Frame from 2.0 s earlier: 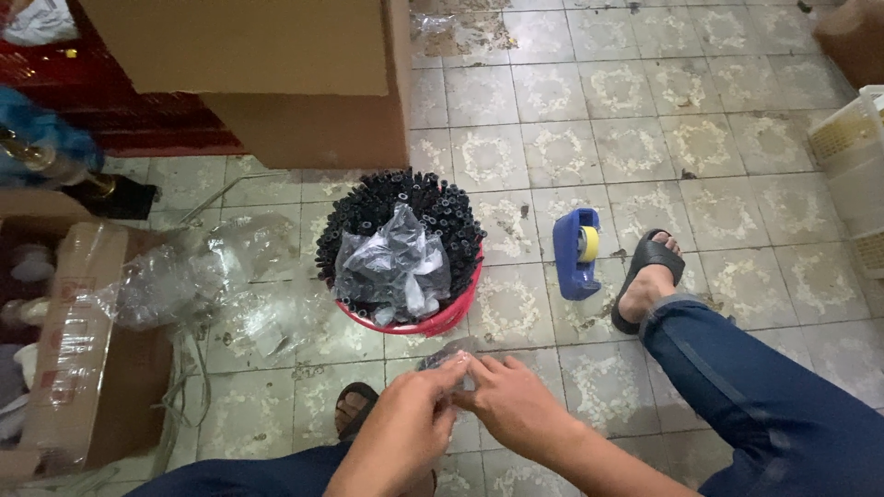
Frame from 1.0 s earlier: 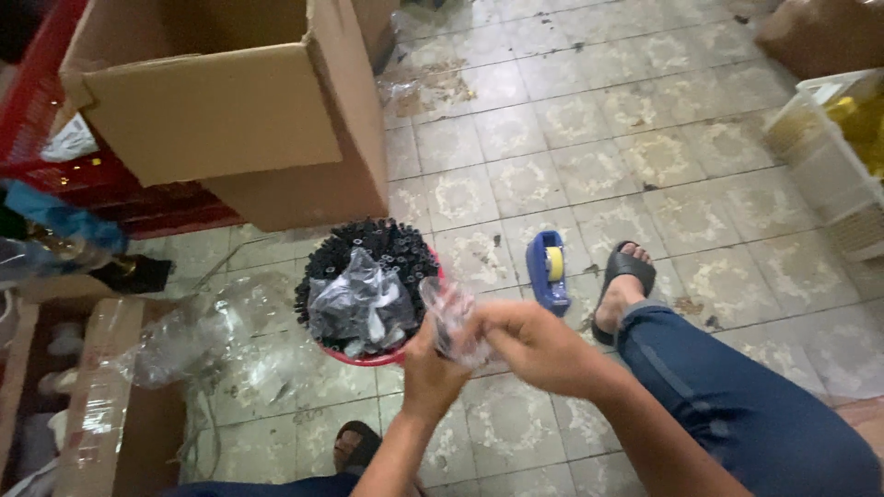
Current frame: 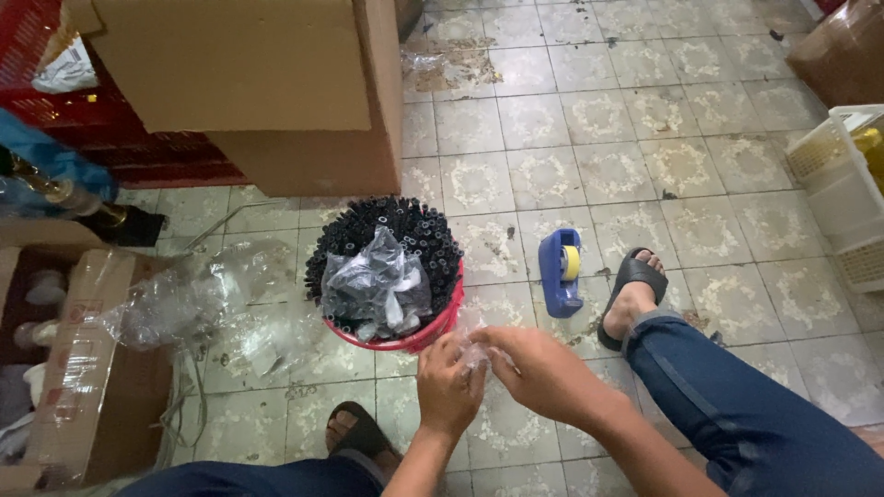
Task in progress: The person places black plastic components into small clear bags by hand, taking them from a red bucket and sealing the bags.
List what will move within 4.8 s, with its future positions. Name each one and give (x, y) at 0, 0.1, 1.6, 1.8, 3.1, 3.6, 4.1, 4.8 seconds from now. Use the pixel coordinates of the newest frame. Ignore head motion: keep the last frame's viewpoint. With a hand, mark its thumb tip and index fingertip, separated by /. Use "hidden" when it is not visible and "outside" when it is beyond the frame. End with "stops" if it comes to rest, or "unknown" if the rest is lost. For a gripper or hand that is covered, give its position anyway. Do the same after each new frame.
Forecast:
clear plastic bag of black tubes: (468, 358) (473, 359) (447, 364) (445, 373) (435, 380) (429, 384) (432, 376) (442, 369)
pair of black plastic tubes: hidden hidden hidden hidden (451, 284) (453, 283) (593, 327) (556, 372)
left hand: (482, 358)/(480, 346) (484, 363)/(480, 355) (430, 371)/(423, 341) (404, 397)/(427, 387) (417, 400)/(435, 349) (402, 400)/(421, 351) (421, 388)/(429, 337) (439, 402)/(446, 346)
right hand: (489, 355)/(473, 340) (494, 352)/(477, 338) (469, 348)/(455, 360) (472, 353)/(465, 375) (441, 295)/(444, 288) (448, 290)/(441, 282) (647, 298)/(636, 287) (636, 406)/(623, 369)

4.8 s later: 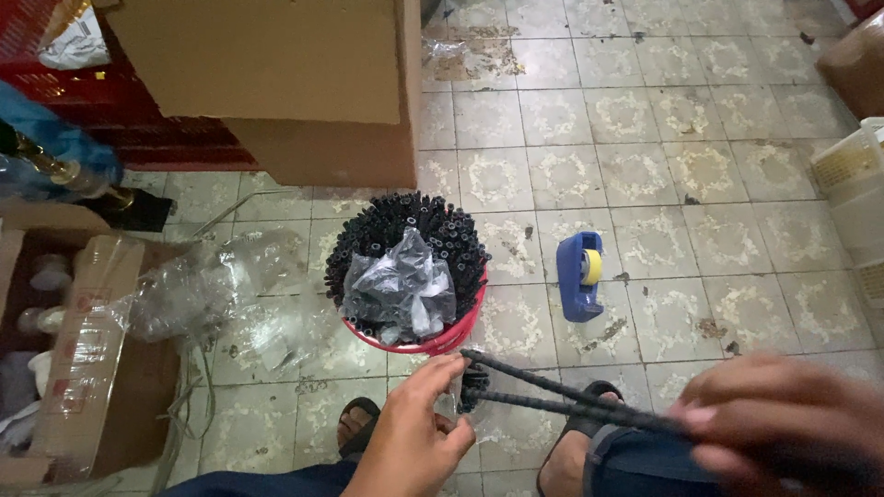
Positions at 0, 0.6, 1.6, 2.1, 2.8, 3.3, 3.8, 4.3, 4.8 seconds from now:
clear plastic bag of black tubes: (467, 385) (469, 388) (467, 388) (464, 389) (471, 383) (455, 384) (451, 390) (453, 397) (447, 387)
pair of black plastic tubes: (608, 411) (515, 410) (486, 391) hidden hidden hidden hidden hidden hidden
pair of black plastic tubes: hidden hidden hidden hidden hidden hidden (580, 227) (501, 294) (609, 274)
left hand: (464, 420)/(471, 361) (462, 423)/(478, 355) (462, 425)/(478, 357) (459, 425)/(477, 357) (447, 412)/(464, 351) (444, 419)/(458, 353) (447, 420)/(454, 352) (443, 422)/(452, 350) (437, 417)/(448, 350)
right hand: (700, 457)/(688, 416) (521, 450)/(526, 426) (490, 399)/(477, 384) (491, 414)/(468, 397) (495, 376)/(488, 379) (500, 278)/(504, 256) (671, 160)/(659, 174) (487, 296)/(486, 287) (676, 235)/(633, 238)

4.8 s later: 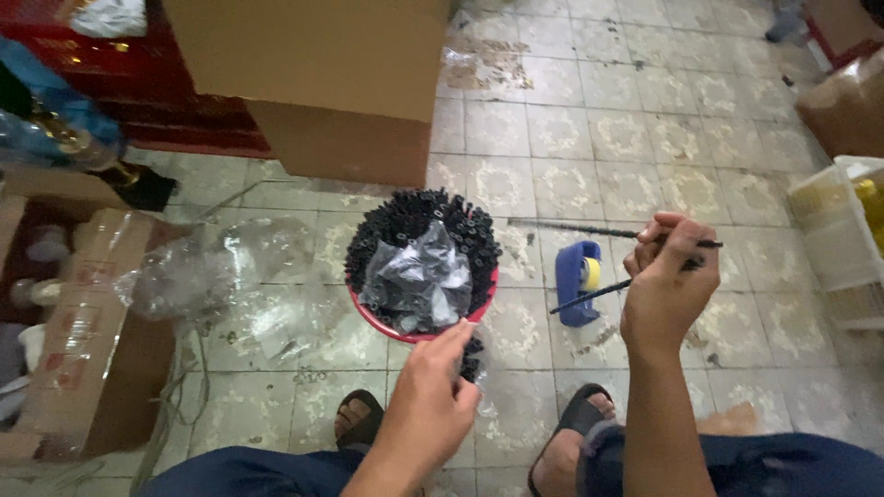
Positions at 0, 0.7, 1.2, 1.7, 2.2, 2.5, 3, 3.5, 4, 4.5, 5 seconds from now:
pair of black plastic tubes: (628, 260) (561, 327) (542, 328) (537, 328) (543, 332) (550, 329) (690, 335) (504, 368) (489, 371) hidden hidden
right hand: (692, 225)/(651, 228) (570, 293)/(560, 303) (551, 310)/(541, 315) (542, 318)/(542, 326) (551, 318)/(547, 324) (552, 310)/(560, 324) (713, 293)/(672, 319) (484, 364)/(490, 367) (486, 370)/(483, 364) (488, 376)/(481, 371) (488, 393)/(476, 381)

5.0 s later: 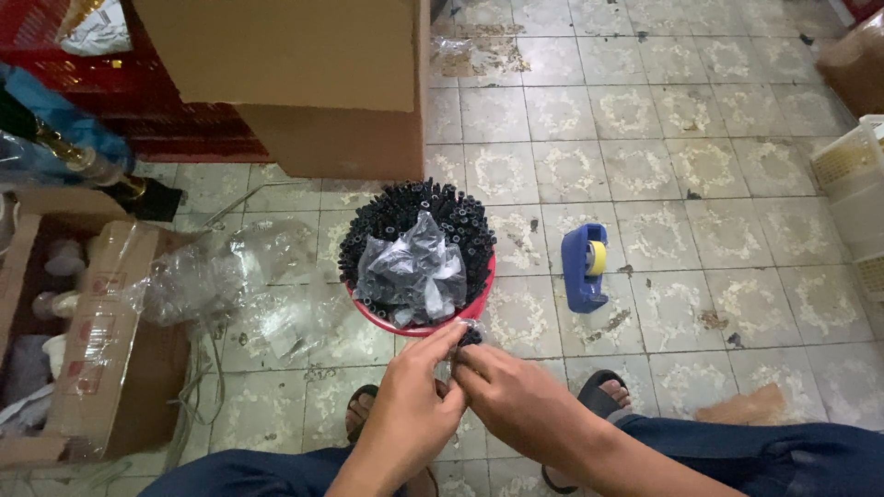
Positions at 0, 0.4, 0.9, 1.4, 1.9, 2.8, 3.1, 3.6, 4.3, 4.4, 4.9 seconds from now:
clear plastic bag of black tubes: (460, 351) (461, 353) (463, 344) (466, 341) (469, 358) (464, 375) stops
pair of black plastic tubes: hidden hidden hidden hidden hidden (492, 246) (500, 246) (499, 244) (496, 238) (501, 237) (610, 185)
right hand: (473, 388)/(459, 377) (493, 412)/(459, 380) (474, 401)/(452, 357) (478, 394)/(456, 369) (533, 283)/(515, 289) (496, 256)/(492, 249) (502, 243)/(505, 241) (500, 239)/(500, 236) (489, 247)/(483, 236) (491, 242)/(487, 235) (649, 154)/(646, 151)

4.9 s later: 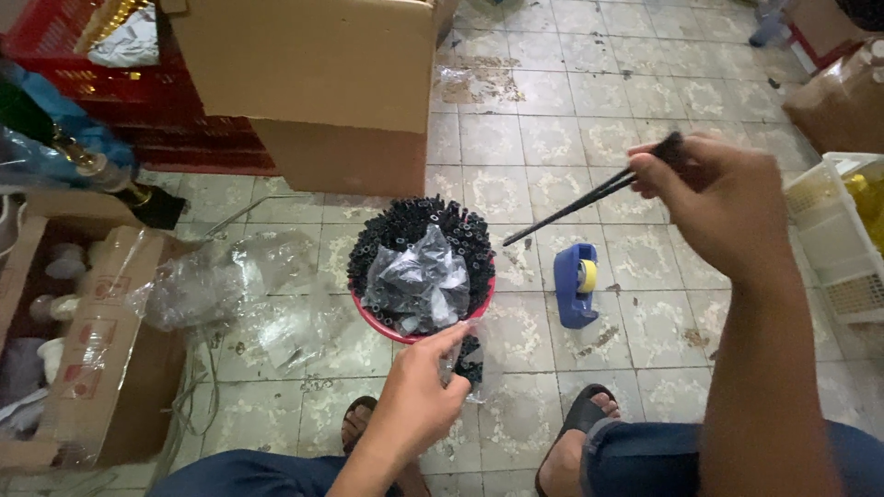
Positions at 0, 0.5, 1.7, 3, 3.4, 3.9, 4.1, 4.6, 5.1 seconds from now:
pair of black plastic tubes: (601, 191) (549, 317) (526, 335) (476, 346) hidden hidden hidden hidden hidden
left hand: (454, 379)/(470, 327) (455, 378)/(467, 327) (472, 390)/(480, 332) (460, 383)/(471, 325) (462, 383)/(472, 323) (460, 388)/(472, 327) (453, 380)/(464, 321) (453, 389)/(465, 330) (445, 388)/(452, 326)
right hand: (633, 164)/(631, 162) (554, 307)/(559, 310) (523, 334)/(524, 338) (493, 382)/(467, 356) (521, 388)/(477, 337) (472, 386)/(464, 356) (503, 360)/(505, 371) (530, 316)/(517, 302) (483, 303)/(491, 303)

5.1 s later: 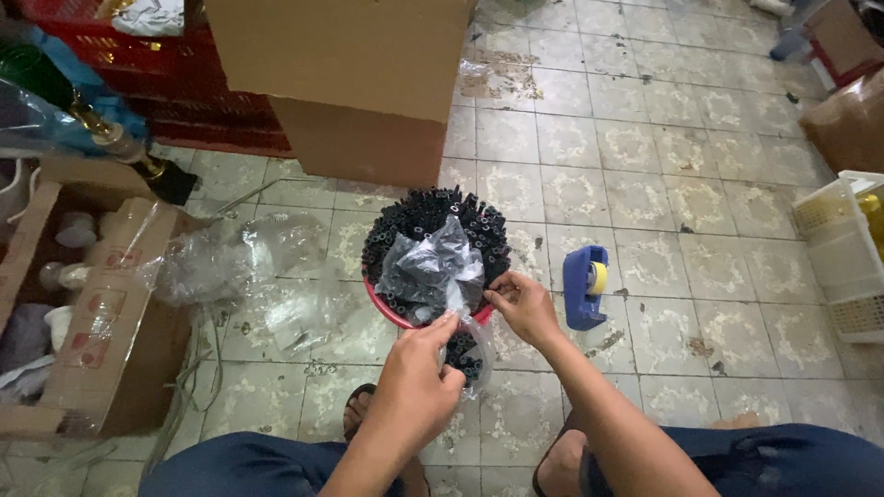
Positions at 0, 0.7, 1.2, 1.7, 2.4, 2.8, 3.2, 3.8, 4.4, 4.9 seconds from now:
clear plastic bag of black tubes: (466, 358) (471, 352) (471, 355) (470, 356) (477, 353) (478, 352) (478, 354) (483, 357) stops
pair of black plastic tubes: (492, 294) (519, 274) (504, 285) (539, 267) (552, 325) (553, 318) (552, 327) (612, 334) (525, 369) (522, 350)
left hand: (444, 372)/(454, 312) (448, 369)/(460, 312) (450, 371)/(462, 314) (450, 371)/(461, 314) (453, 367)/(463, 310) (454, 366)/(464, 310) (456, 368)/(464, 313) (466, 384)/(481, 323) (467, 386)/(480, 321) (468, 390)/(486, 329)
right hand: (484, 294)/(492, 294) (531, 257)/(529, 258) (499, 283)/(504, 274) (557, 257)/(548, 254) (553, 318)/(553, 315) (560, 313)/(559, 309) (558, 317)/(560, 318) (610, 334)/(609, 322) (512, 368)/(512, 358) (516, 356)/(518, 347)

